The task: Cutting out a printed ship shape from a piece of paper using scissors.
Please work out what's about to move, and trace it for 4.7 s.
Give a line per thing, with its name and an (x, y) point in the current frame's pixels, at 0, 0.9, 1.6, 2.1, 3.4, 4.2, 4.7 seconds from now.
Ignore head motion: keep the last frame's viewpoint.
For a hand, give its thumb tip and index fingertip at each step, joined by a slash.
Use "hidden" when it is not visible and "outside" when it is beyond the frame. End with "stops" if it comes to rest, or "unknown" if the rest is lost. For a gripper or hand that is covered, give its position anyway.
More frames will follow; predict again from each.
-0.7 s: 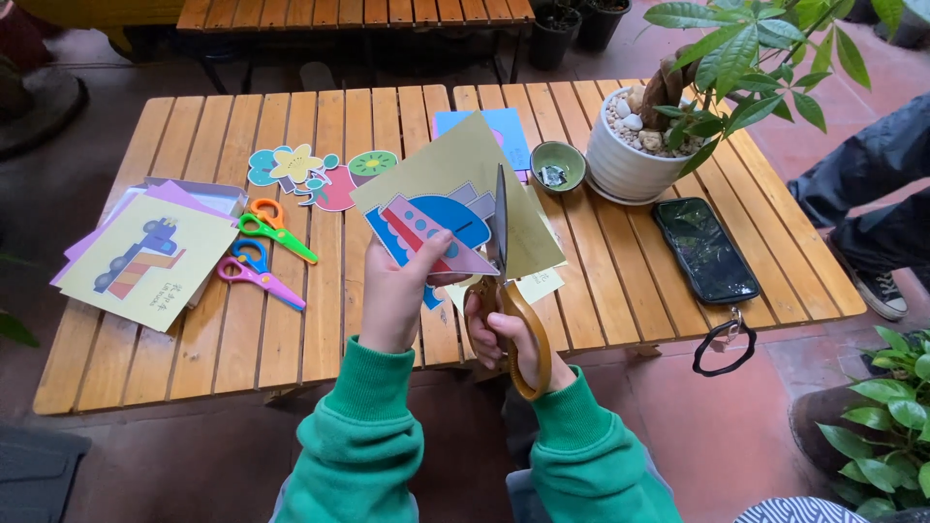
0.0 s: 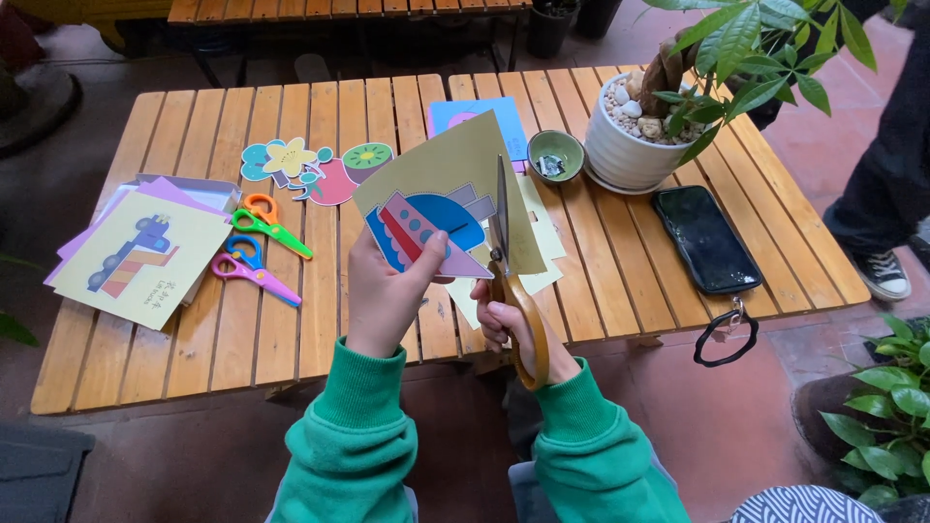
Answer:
yellow paper with printed ship: (446, 203) (424, 205) (423, 204) (420, 205) (393, 184) (414, 187) (423, 189)
large scissors with amber handles: (507, 282) (497, 281) (496, 280) (495, 279) (456, 284) (463, 280) (470, 275)
left hand: (443, 238)/(415, 202) (418, 240)/(396, 206) (416, 241)/(391, 210) (413, 238)/(393, 207) (408, 219)/(355, 190) (427, 222)/(370, 194) (433, 222)/(380, 198)
right hand: (493, 301)/(474, 296) (488, 307)/(473, 307) (484, 309)/(474, 310) (481, 304)/(475, 307) (436, 310)/(432, 310) (446, 303)/(433, 308) (452, 301)/(435, 303)

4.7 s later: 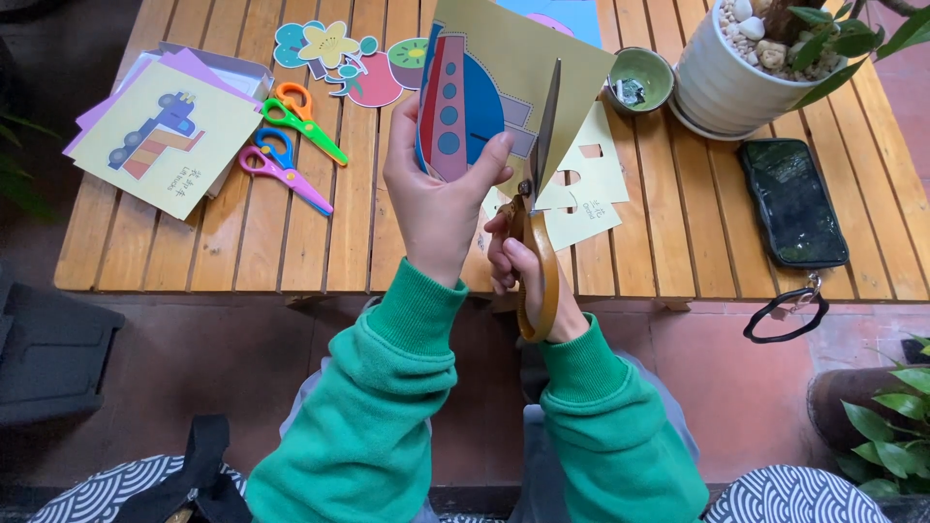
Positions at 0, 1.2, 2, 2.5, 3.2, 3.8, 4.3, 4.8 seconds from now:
yellow paper with printed ship: (503, 90) (476, 93) (483, 78) (476, 87) (469, 92) (465, 92) stops
large scissors with amber handles: (530, 208) (522, 218) (520, 215) (514, 220) (515, 227) stops
left hand: (509, 134)/(447, 96) (461, 139)/(400, 70) (501, 146)/(399, 76) (495, 142)/(400, 62) (490, 145)/(413, 65) (483, 149)/(416, 70) (480, 150)/(415, 73) (473, 143)/(409, 73)
right hand: (507, 234)/(484, 234) (504, 245)/(486, 247) (504, 240)/(481, 250) (498, 249)/(487, 254) (500, 256)/(491, 265) (497, 260)/(518, 279) (499, 263)/(528, 282) (498, 262)/(522, 275)

